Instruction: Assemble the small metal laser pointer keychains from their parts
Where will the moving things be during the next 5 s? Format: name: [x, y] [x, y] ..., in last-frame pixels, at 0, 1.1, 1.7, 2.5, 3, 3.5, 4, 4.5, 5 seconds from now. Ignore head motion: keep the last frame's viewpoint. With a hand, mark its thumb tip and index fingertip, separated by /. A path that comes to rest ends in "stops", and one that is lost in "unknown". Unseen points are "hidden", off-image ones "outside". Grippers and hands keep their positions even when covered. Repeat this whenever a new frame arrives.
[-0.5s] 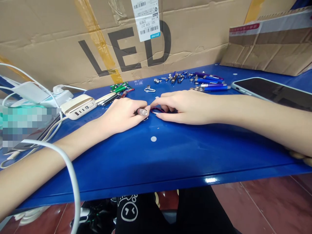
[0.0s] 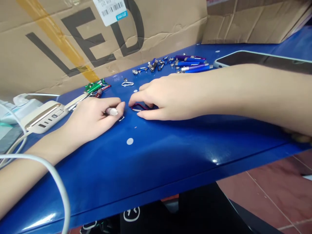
black laser pointer body with silver end: [111, 112] [113, 111] [111, 112] [107, 106] [117, 111] [118, 114] stops

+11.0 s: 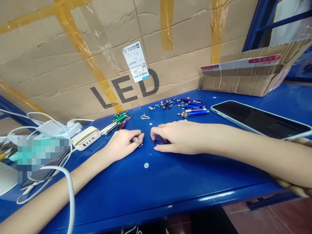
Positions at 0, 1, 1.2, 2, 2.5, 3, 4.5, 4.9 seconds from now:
black laser pointer body with silver end: [136, 140] [135, 140] [135, 139] [133, 139] [135, 138] [135, 139] [138, 133] [140, 136]

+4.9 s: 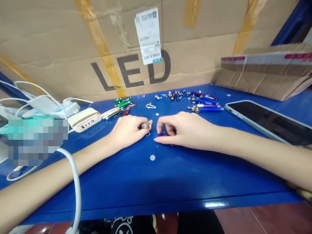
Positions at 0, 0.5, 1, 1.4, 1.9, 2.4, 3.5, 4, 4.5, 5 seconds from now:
black laser pointer body with silver end: [145, 125] [143, 125] [138, 126] [142, 125] [145, 129] [145, 131] [147, 130] [147, 131] [142, 122] [142, 122]
magenta carabiner clip: [167, 136] [164, 127] [181, 110] hidden hidden hidden hidden hidden hidden hidden
small silver end cap: [148, 134] [148, 134] [148, 134] [151, 129] [156, 124] [160, 118] hidden hidden hidden [147, 121]
left hand: [150, 123]/[141, 132] [148, 121]/[140, 133] [148, 117]/[140, 131] [147, 121]/[138, 131] [151, 126]/[142, 135] [150, 127]/[141, 136] [151, 128]/[141, 135] [151, 128]/[141, 135] [142, 122]/[141, 130] [143, 123]/[144, 128]
right hand: [157, 140]/[159, 133] [158, 132]/[156, 128] [152, 138]/[145, 131] [157, 132]/[155, 133] [161, 125]/[156, 125] [159, 124]/[155, 116] [166, 126]/[157, 123] [161, 129]/[162, 125] [149, 113]/[149, 110] [150, 118]/[140, 120]

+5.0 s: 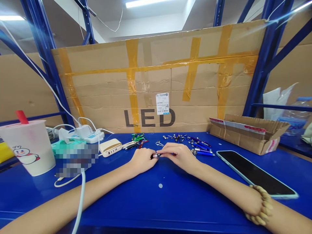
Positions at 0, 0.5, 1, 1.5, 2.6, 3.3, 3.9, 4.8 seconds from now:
black laser pointer body with silver end: [154, 156] [155, 158] [157, 163] [157, 160] [155, 159] [154, 156] [156, 149] [157, 152]
small silver end cap: [159, 155] [159, 158] [160, 164] [161, 161] hidden [156, 159] [160, 148] [162, 151]
left hand: [155, 156]/[154, 161] [156, 158]/[154, 164] [158, 163]/[153, 164] [156, 160]/[154, 162] [156, 159]/[155, 162] [155, 155]/[156, 146] [159, 151]/[159, 152] [162, 154]/[159, 154]
right hand: [162, 153]/[155, 154] [159, 159]/[159, 160] [159, 166]/[164, 173] [159, 158]/[166, 172] [160, 157]/[164, 164] [162, 152]/[163, 157] [163, 148]/[162, 149] [163, 148]/[164, 150]

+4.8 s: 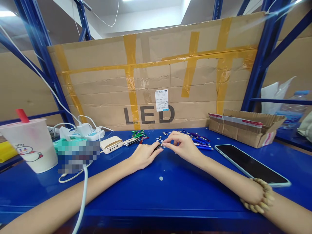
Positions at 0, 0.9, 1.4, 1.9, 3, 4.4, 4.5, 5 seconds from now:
black laser pointer body with silver end: [157, 148] [157, 147] [159, 149] [159, 150] [158, 152] stops
left hand: [162, 149]/[159, 149] [160, 148]/[161, 147] [162, 151]/[162, 149] [162, 153]/[161, 151] [162, 153]/[161, 152] stops
right hand: [163, 143]/[163, 145] [161, 146]/[164, 149] [164, 149]/[164, 149] [164, 150]/[165, 150] [163, 150]/[165, 153] [163, 154]/[165, 156] stops

